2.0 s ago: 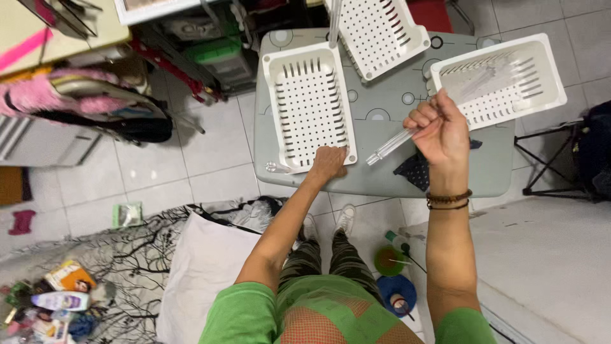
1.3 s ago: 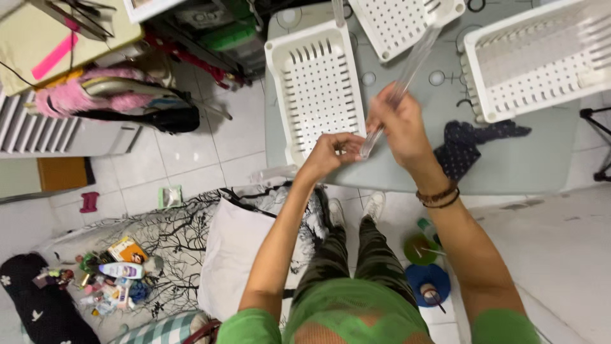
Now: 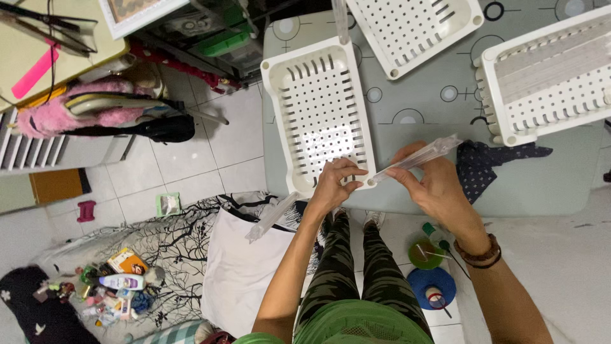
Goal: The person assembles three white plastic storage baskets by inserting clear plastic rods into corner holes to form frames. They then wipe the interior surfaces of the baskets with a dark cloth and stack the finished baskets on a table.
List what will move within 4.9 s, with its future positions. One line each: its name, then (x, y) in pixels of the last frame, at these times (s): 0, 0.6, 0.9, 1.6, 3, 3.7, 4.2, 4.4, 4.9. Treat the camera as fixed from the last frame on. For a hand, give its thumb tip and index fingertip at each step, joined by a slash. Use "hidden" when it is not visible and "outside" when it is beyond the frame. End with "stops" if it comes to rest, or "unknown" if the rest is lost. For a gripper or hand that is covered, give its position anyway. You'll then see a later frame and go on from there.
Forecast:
white perforated plastic basket: (318, 119) (315, 116) (314, 117) (315, 120) (310, 169) (313, 167) (297, 162) (291, 146) (317, 109)
clear plastic rod: (416, 159) (394, 176) (380, 188) (381, 197) (427, 181) (401, 207) (346, 163) (338, 145) (394, 104)
left hand: (361, 187)/(366, 173) (363, 186)/(367, 176) (364, 186)/(367, 177) (375, 194)/(377, 178) (400, 179)/(400, 179) (407, 187)/(406, 167) (321, 191)/(316, 183) (273, 180)/(257, 165) (311, 179)/(323, 153)
right hand: (388, 172)/(397, 165) (375, 186)/(384, 179) (366, 196)/(373, 183) (365, 205)/(380, 207) (411, 172)/(418, 182) (377, 202)/(386, 205) (330, 167)/(350, 143) (330, 155)/(343, 129) (397, 127)/(415, 119)

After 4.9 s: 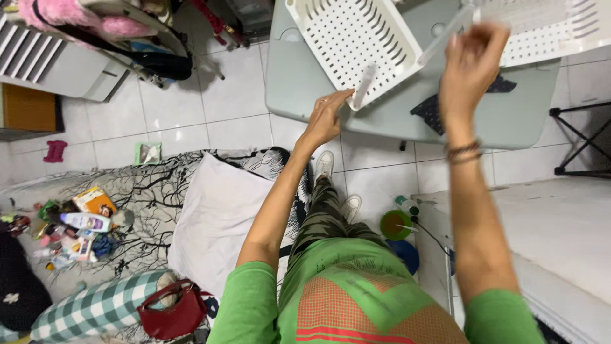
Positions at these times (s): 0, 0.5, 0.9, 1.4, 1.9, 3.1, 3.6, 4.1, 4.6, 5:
white perforated plastic basket: (355, 43) (366, 43) (346, 54) (374, 66) (374, 77) (373, 78) (375, 73) (369, 74) (365, 64) (374, 67)
clear plastic rod: (364, 86) (381, 108) (380, 140) (487, 96) (492, 121) (492, 123) (467, 125) (558, 91) (540, 109) (552, 116)
left hand: (333, 119)/(352, 90) (367, 112)/(365, 112) (371, 127)/(363, 124) (421, 121)/(414, 108) (415, 118)/(410, 60) (413, 116)/(407, 59) (410, 119)/(407, 64) (413, 93)/(416, 84) (415, 105)/(410, 107) (399, 138)/(417, 132)
right hand: (448, 39)/(468, 28) (364, 92)/(371, 97) (373, 106)/(370, 119) (462, 73)/(458, 95) (472, 81)/(460, 108) (477, 79)/(464, 98) (450, 97)/(454, 122) (578, 51)/(556, 95) (539, 76)/(523, 108) (565, 78)/(544, 105)

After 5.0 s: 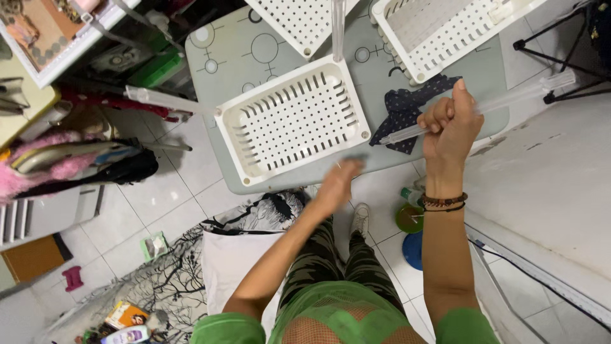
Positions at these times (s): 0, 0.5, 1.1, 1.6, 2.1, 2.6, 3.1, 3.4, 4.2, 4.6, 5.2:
white perforated plastic basket: (292, 121) (298, 126) (287, 129) (280, 124) (282, 115) (277, 131) (281, 128) (280, 125) (287, 120) stops
clear plastic rod: (477, 108) (454, 90) (422, 94) (435, 89) (406, 107) (412, 102) (399, 108) (390, 114) (382, 107) (385, 109) (384, 129)
left hand: (347, 175)/(361, 165) (359, 137)/(361, 125) (348, 156)/(342, 150) (347, 167)/(348, 165) (336, 175)/(336, 169) (330, 167)/(329, 153) (320, 170)/(321, 165) (343, 147)/(344, 133) (359, 144)/(364, 130) (359, 141)/(367, 129) (359, 142)/(372, 129)
right hand: (464, 83)/(457, 114) (436, 69)/(436, 101) (379, 94)/(395, 117) (391, 81)/(408, 108) (365, 105)/(383, 125) (374, 91)/(386, 116) (360, 108)/(375, 129) (354, 112)/(371, 130) (373, 120)/(371, 112) (381, 119)/(384, 112) (374, 151)/(376, 135)

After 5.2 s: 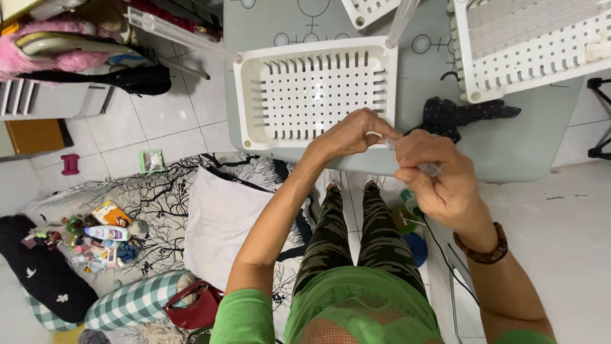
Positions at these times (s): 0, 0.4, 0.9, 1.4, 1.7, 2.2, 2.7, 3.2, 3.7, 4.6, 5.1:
white perforated plastic basket: (317, 95) (317, 96) (322, 98) (305, 97) (280, 97) (277, 96) (294, 110) (290, 124) (304, 115) (304, 115) (327, 103)
clear plastic rod: (416, 158) (419, 163) (407, 162) (412, 160) (386, 176) (375, 163) (376, 171) (387, 191) (372, 170) (400, 148) (398, 166)
left hand: (381, 143)/(401, 135) (382, 143)/(403, 139) (395, 162)/(413, 137) (423, 166)/(438, 146) (485, 183)/(475, 173) (491, 176)/(480, 171) (472, 179)/(471, 163) (457, 214)/(456, 202) (441, 188)/(434, 178) (423, 167)/(429, 163) (344, 140)/(343, 131)
right hand: (396, 178)/(404, 161) (403, 170)/(418, 157) (393, 177)/(407, 162) (433, 173)/(434, 169) (495, 222)/(476, 214) (494, 220)/(483, 213) (471, 191)/(469, 206) (456, 229)/(486, 235) (434, 190)/(449, 204) (421, 140)/(426, 159) (403, 154)/(430, 136)

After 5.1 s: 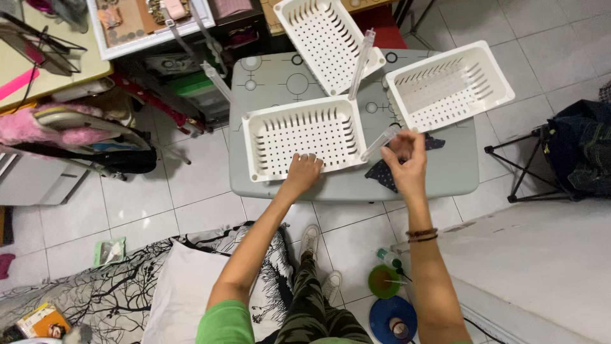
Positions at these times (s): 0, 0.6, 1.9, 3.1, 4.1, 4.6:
white perforated plastic basket: (305, 139) (305, 144) (296, 152) (297, 140) (290, 117) (290, 110)
clear plastic rod: (381, 142) (381, 103) (254, 18) stops
clear plastic rod: hidden hidden hidden (320, 118) (379, 77) (396, 65)
left hand: (318, 177)/(317, 168) (333, 172)/(334, 172) (327, 147)/(321, 143) (340, 223)/(343, 216) (300, 155)/(298, 158) (289, 132)/(273, 121)
right hand: (378, 150)/(396, 134) (365, 133)/(369, 125) (403, 109)/(395, 104) (320, 129)/(328, 124) (378, 49)/(372, 55) (399, 36)/(397, 45)

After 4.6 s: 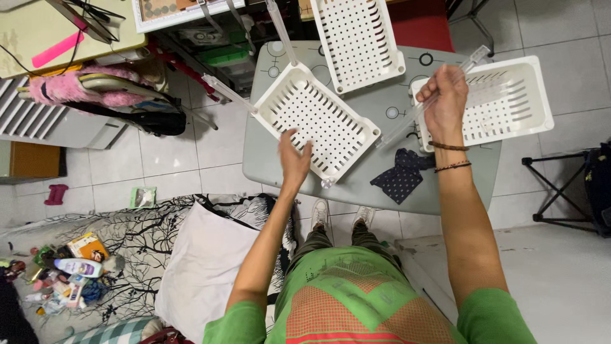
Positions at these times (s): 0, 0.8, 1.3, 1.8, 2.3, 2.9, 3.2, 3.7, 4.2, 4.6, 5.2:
white perforated plastic basket: (314, 122) (322, 116) (320, 117) (320, 121) (323, 121) (326, 113) (335, 105) (335, 105) (335, 105) (305, 119) (279, 137)
clear plastic rod: (434, 97) (416, 97) (429, 103) (423, 115) (433, 119) (435, 124) (429, 124) (390, 129) (391, 121) (400, 126) (381, 153)
left hand: (310, 145)/(296, 132) (392, 132)/(394, 118) (366, 143)/(379, 129) (371, 140)/(380, 131) (367, 151)/(383, 142) (357, 147)/(367, 139) (322, 154)/(324, 146) (298, 161)/(294, 173) (355, 198)/(352, 201) (337, 164)/(347, 163) (322, 188)/(331, 185)
right hand: (445, 66)/(440, 75) (402, 98)/(407, 87) (414, 107)/(421, 96) (408, 119)/(411, 110) (419, 124)/(421, 111) (419, 128)/(423, 118) (411, 126)/(416, 118) (386, 127)/(393, 118) (382, 127)/(391, 116) (393, 130)/(395, 119) (373, 158)/(373, 144)

